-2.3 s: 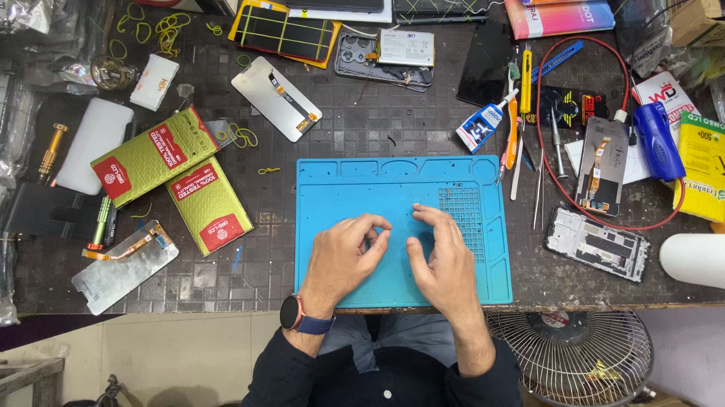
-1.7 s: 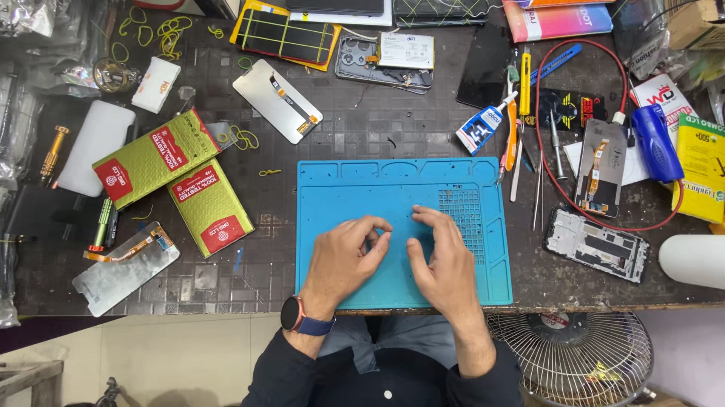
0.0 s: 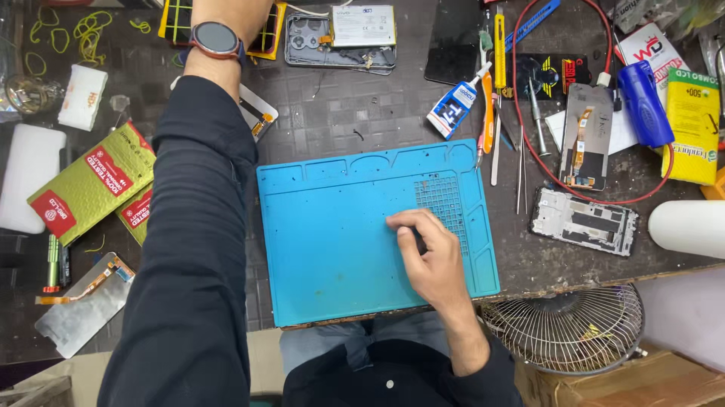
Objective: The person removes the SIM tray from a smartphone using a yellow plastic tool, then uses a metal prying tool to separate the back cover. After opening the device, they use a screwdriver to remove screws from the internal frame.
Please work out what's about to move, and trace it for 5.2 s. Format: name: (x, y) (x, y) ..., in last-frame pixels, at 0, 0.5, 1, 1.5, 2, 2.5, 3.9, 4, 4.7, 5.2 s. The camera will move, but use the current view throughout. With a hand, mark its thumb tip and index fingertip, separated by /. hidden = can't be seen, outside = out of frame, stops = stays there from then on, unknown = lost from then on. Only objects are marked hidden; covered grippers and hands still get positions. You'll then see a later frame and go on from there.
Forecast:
dark blue smartphone: hidden hidden (265, 44) (338, 255) (330, 266) (341, 268) (342, 260) (342, 259) (347, 260) (390, 280)
right hand: (403, 227)/(392, 222) (403, 228)/(394, 224) (402, 224)/(393, 223) (406, 238)/(399, 232) (412, 239)/(407, 232) (415, 236)/(408, 235) (382, 295)/(381, 285) (384, 294)/(382, 285) (389, 292)/(385, 276) (399, 283)/(419, 273)

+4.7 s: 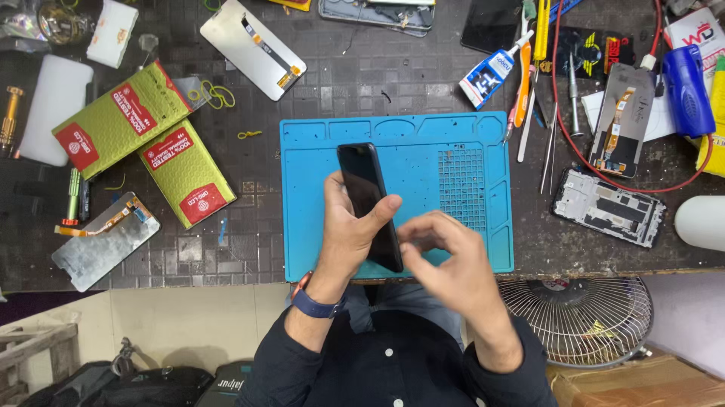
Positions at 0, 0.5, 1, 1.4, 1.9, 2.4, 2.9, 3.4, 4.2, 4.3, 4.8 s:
dark blue smartphone: (369, 207) (415, 223) (391, 232) (392, 233) (392, 231) (397, 220) (391, 244) (364, 206) (350, 217) stops
yellow utility knife: (540, 26) (540, 26) (540, 26) (540, 26) (540, 26) (540, 26) (540, 26) (540, 26) (591, 19) (634, 28) (463, 189)
left hand: (396, 199)/(364, 170) (315, 191)/(385, 172) (380, 188)/(399, 185) (385, 189)/(403, 187) (390, 188)/(405, 186) (396, 181)/(400, 174) (386, 179)/(411, 183) (368, 204)/(376, 193) (354, 224)/(348, 220) (354, 223)/(349, 218) (358, 220)/(354, 214)
right hand: (405, 249)/(403, 232) (420, 235)/(443, 225) (418, 210)/(413, 199) (418, 208)/(417, 204) (423, 206)/(426, 202) (428, 186)/(431, 187) (412, 234)/(404, 225) (392, 242)/(394, 217) (614, 26)/(634, 19) (659, 39)/(673, 40) (456, 188)/(491, 172)

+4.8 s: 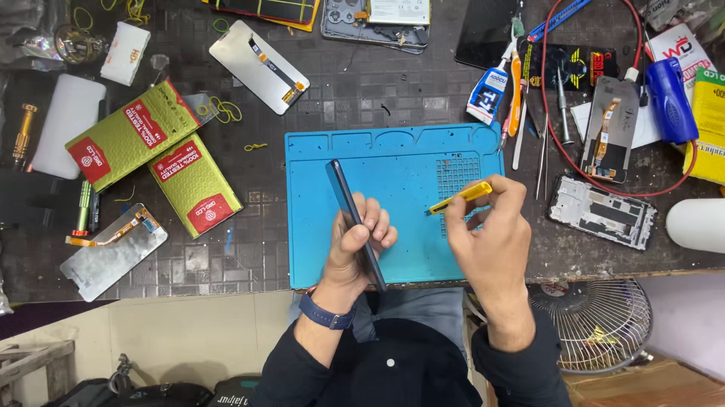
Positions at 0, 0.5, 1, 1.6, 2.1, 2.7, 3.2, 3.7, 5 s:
dark blue smartphone: (358, 225) (356, 224) (348, 223) (346, 225) (344, 221) (342, 218) (347, 217) (347, 218) (344, 212)
yellow utility knife: (462, 197) (480, 223) (483, 249) (478, 251) (474, 254) (428, 303) (477, 257) (478, 242) (413, 290)
left hand: (362, 229)/(357, 223) (360, 232)/(358, 218) (353, 234)/(348, 216) (355, 237)/(349, 217) (355, 233)/(350, 215) (362, 226)/(354, 213) (368, 223)/(357, 217) (367, 226)/(359, 213) (374, 215)/(360, 201)
right hand: (455, 196)/(488, 181) (438, 225)/(441, 212) (426, 245)/(446, 233) (417, 247)/(441, 237) (414, 247)/(435, 238) (395, 251)/(414, 258) (421, 238)/(445, 234) (421, 237)/(442, 230) (397, 244)/(406, 251)

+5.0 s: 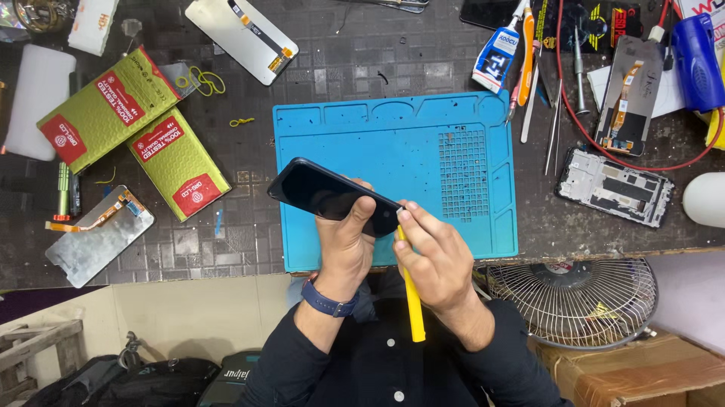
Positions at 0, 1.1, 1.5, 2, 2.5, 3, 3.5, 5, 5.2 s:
dark blue smartphone: (336, 198) (359, 183) (354, 170) (360, 169) (360, 168) (367, 171) (362, 168) (343, 164) (339, 167)
yellow utility knife: (410, 283) (541, 99) stops
small SIM tray: hidden hidden hidden hidden hidden (404, 210) (419, 200) (443, 106) (443, 106)
left hand: (369, 201)/(355, 186) (388, 189)/(374, 169) (381, 180)/(371, 159) (384, 178)/(375, 157) (384, 173)/(375, 157) (390, 180)/(380, 165) (386, 178)/(377, 160) (366, 174)/(358, 151) (364, 178)/(358, 147)
right hand: (394, 232)/(403, 240) (418, 220)/(415, 212) (401, 212)/(401, 213) (401, 214)/(414, 219) (407, 195)/(402, 199) (403, 201)/(404, 212) (428, 189)/(427, 195) (410, 228)/(422, 224) (458, 178)/(468, 176)

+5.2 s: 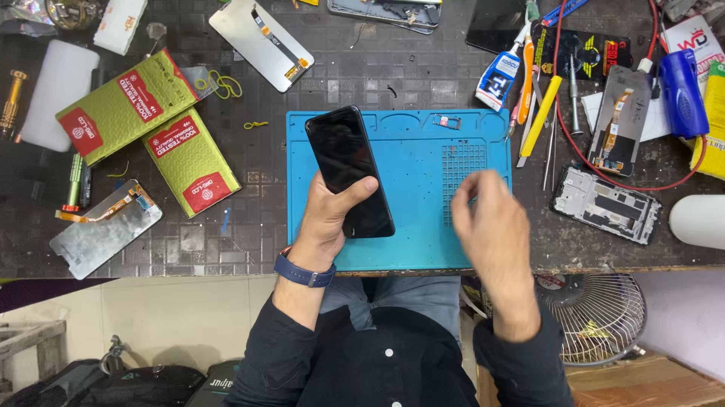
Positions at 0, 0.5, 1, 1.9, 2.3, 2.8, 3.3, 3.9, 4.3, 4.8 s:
dark blue smartphone: (350, 173) (349, 186) (359, 190) (365, 190) (365, 190) (369, 190) (374, 194) (381, 200) (364, 196) (345, 187)
left hand: (374, 184)/(368, 155) (370, 194)/(364, 153) (385, 201)/(373, 158) (400, 204)/(379, 154) (399, 206)/(378, 154) (402, 208)/(380, 158) (395, 199)/(379, 155) (401, 223)/(388, 160) (386, 210)/(374, 161) (365, 189)/(358, 176)
right hand: (461, 189)/(471, 187) (479, 119)/(487, 120) (387, 232)/(386, 222) (392, 230)/(395, 228) (392, 233)/(396, 231) (394, 230)/(397, 230) (398, 202)/(404, 204) (417, 161)/(421, 164) (407, 171)/(410, 169) (373, 257)/(370, 234)

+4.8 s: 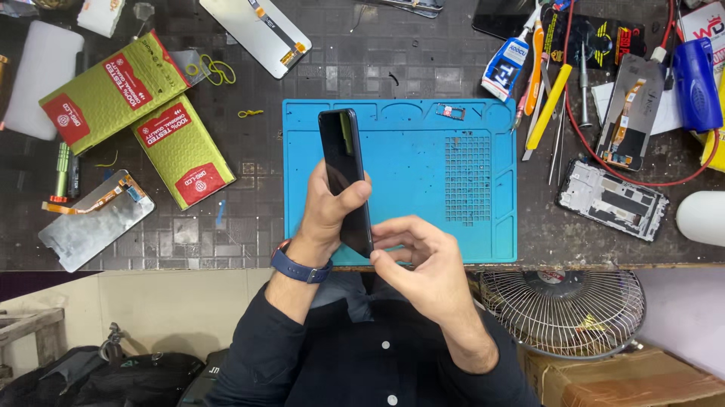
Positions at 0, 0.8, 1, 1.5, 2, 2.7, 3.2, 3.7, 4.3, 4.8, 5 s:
dark blue smartphone: (346, 182) (352, 183) (354, 185) (355, 182) (358, 186) (367, 185) (373, 186) (358, 184) (362, 201) (358, 210) (358, 209)
yellow utility knife: (548, 109) (548, 109) (548, 109) (548, 109) (548, 109) (548, 109) (548, 109) (548, 109) (556, 105) (478, 275) (474, 281)
left hand: (366, 185)/(360, 170) (378, 192)/(367, 161) (385, 195)/(369, 158) (388, 194)/(368, 155) (392, 196)/(371, 154) (400, 201)/(380, 149) (404, 201)/(389, 150) (388, 194)/(373, 157) (375, 197)/(361, 185) (375, 206)/(352, 198) (374, 204)/(351, 198)
right hand: (374, 255)/(371, 231) (387, 248)/(379, 228) (385, 246)/(378, 236) (387, 242)/(383, 233) (391, 233)/(388, 218) (397, 230)/(396, 227) (398, 231)/(396, 228) (445, 198)/(447, 190) (545, 140)/(560, 128) (429, 257)/(453, 249) (427, 259)/(453, 254)

